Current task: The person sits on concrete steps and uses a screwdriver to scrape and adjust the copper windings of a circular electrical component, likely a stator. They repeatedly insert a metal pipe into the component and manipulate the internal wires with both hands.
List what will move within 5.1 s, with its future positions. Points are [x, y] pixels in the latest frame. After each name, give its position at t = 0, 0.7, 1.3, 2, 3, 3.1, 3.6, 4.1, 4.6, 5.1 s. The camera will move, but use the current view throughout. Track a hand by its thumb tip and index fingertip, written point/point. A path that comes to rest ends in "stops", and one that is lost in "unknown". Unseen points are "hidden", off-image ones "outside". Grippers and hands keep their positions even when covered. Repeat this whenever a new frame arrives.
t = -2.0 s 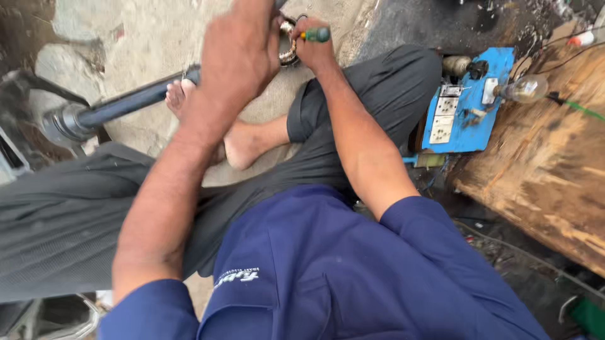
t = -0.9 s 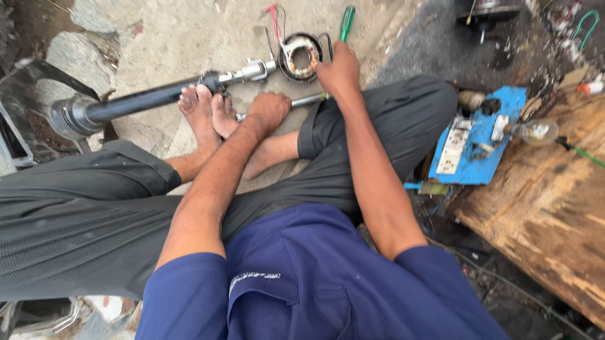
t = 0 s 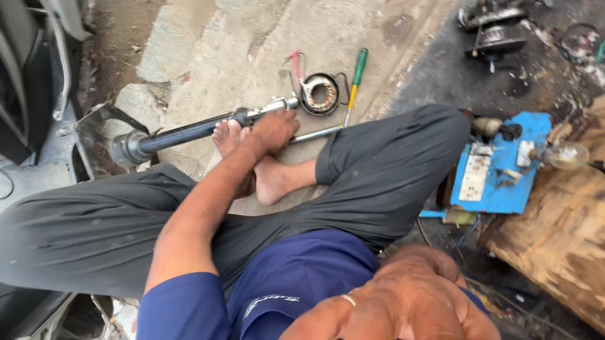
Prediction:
copper-wound stator in black housing: [320, 94] [305, 93] [303, 86] [305, 86] [324, 89] stops
left hand: [289, 132]/[291, 130] [116, 97]/[106, 62] [196, 115]/[181, 87] [215, 129]/[216, 104] [211, 114]/[211, 99] [208, 123]/[213, 101] [211, 172]/[208, 144] [257, 144]/[250, 139] [259, 123]/[255, 127] [266, 103]/[266, 102]
right hand: outside [293, 123]/[296, 94] [300, 123]/[303, 105] [302, 115]/[306, 103] [310, 71]/[313, 54] [331, 29]/[329, 15] outside [228, 111]/[237, 117] [242, 179]/[250, 180] [258, 237]/[263, 232]

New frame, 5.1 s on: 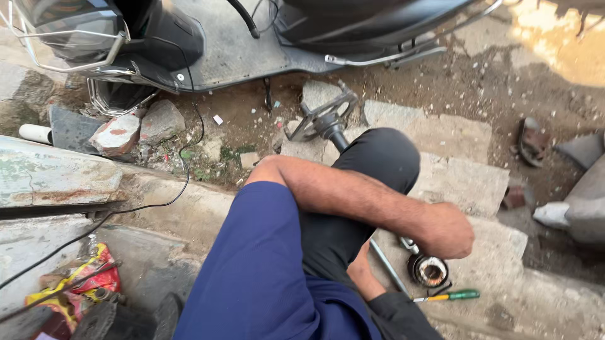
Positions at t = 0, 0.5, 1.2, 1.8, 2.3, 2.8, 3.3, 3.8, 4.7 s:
left hand: [443, 245]/[440, 243] [448, 255]/[449, 251] [424, 235]/[440, 232] [427, 246]/[439, 241] [423, 243]/[434, 238] [418, 241]/[431, 234] [411, 234]/[427, 227] [412, 234]/[426, 228] [426, 241]/[429, 238]
right hand: [327, 254]/[326, 254] [318, 299]/[316, 295] [337, 328]/[338, 315] [334, 326]/[333, 320] [332, 308]/[337, 308] [336, 309]/[339, 302] [320, 318]/[311, 285] [318, 308]/[298, 288] [402, 280]/[420, 273]

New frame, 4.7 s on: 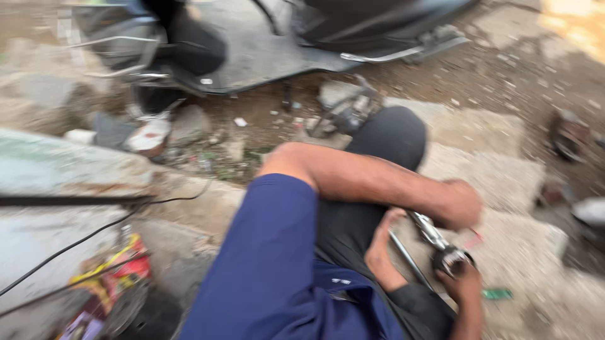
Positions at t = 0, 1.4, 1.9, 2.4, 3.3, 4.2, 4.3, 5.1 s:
copper-wound stator in black housing: [454, 263] [446, 254] [451, 257] [452, 261] [452, 263] [459, 274] [454, 270] [458, 267]
left hand: [445, 222]/[449, 220] [444, 234]/[450, 228] unknown
right hand: [431, 271]/[450, 262] [461, 257]/[472, 254] [460, 256]/[472, 246] [464, 245]/[463, 245] [475, 251]/[474, 247] [484, 249]/[487, 246] [485, 251]/[490, 248] [491, 245]/[488, 239]

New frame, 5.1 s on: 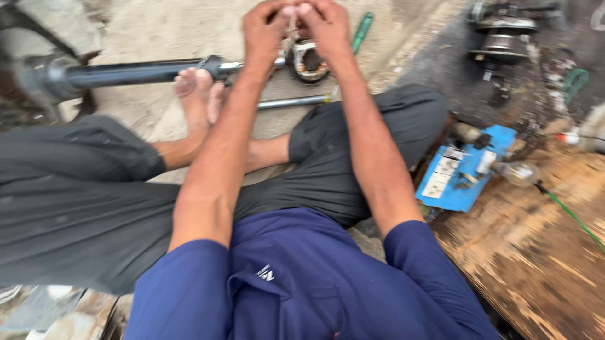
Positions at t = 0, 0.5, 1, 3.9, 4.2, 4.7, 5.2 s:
left hand: [285, 10]/[286, 5] [279, 8]/[275, 15] [285, 14]/[279, 21] unknown
right hand: [300, 6]/[292, 2] [282, 31]/[284, 29] [295, 15]/[294, 19] [298, 23]/[301, 23] [307, 10]/[303, 21] [315, 11]/[320, 19] [329, 54]/[328, 44]

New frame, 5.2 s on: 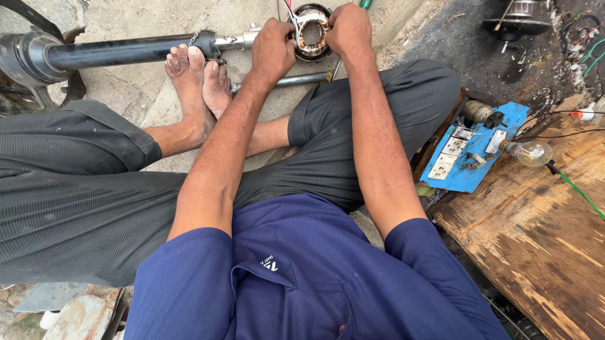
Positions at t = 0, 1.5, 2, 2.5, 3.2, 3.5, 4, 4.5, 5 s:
green and yellow screwdriver: [359, 13] [359, 13] [359, 13] [359, 13] [359, 13] [359, 13] [366, 35] outside [506, 6]
silver metal pipe: [288, 81] [288, 81] [288, 81] [288, 81] [288, 81] [288, 81] [288, 81] [291, 65] [292, 51]
left hand: [291, 40]/[292, 29] [263, 50]/[268, 37] [262, 50]/[266, 39] [264, 50]/[267, 40] [280, 35]/[271, 31] [286, 35]/[274, 34] [282, 72]/[282, 64] [280, 73]/[281, 60] [270, 60]/[272, 48]
right hand: [334, 33]/[333, 22] [306, 48]/[320, 8] [303, 48]/[318, 6] [432, 4]/outside [326, 29]/[335, 19] [325, 30]/[333, 21] [357, 17]/[363, 11] [373, 1]/outside [371, 19]/[375, 6]

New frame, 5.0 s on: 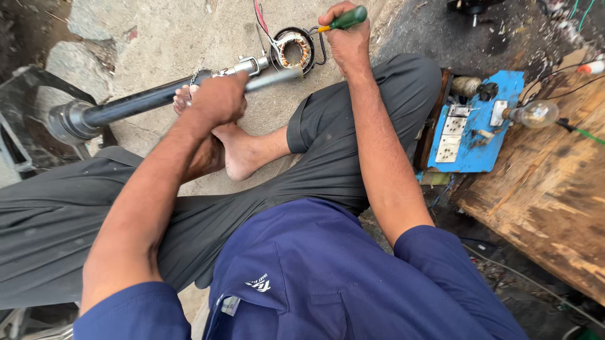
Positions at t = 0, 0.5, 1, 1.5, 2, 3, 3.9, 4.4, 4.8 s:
green and yellow screwdriver: [336, 24] [355, 26] [341, 29] [348, 37] [352, 35] [330, 42] [321, 39] [315, 37] [310, 36]
silver metal pipe: [248, 85] [276, 40] [297, 37] [312, 27] [299, 30] [308, 35] [300, 32] [313, 28] [278, 22]
left hand: [241, 95]/[241, 83] [270, 62]/[262, 43] [288, 62]/[285, 24] [299, 51]/[308, 6] [291, 48]/[285, 4] [306, 41]/outside [301, 42]/outside [308, 57]/[305, 7] [280, 40]/[273, 4]
right hand: [328, 30]/[326, 18] [324, 33]/[316, 32] [311, 36]/[307, 37] [307, 33]/[310, 30] [313, 34]/[308, 37] [305, 33]/[303, 25] [303, 32]/[303, 32] [301, 39]/[306, 26] [308, 27]/[308, 22]

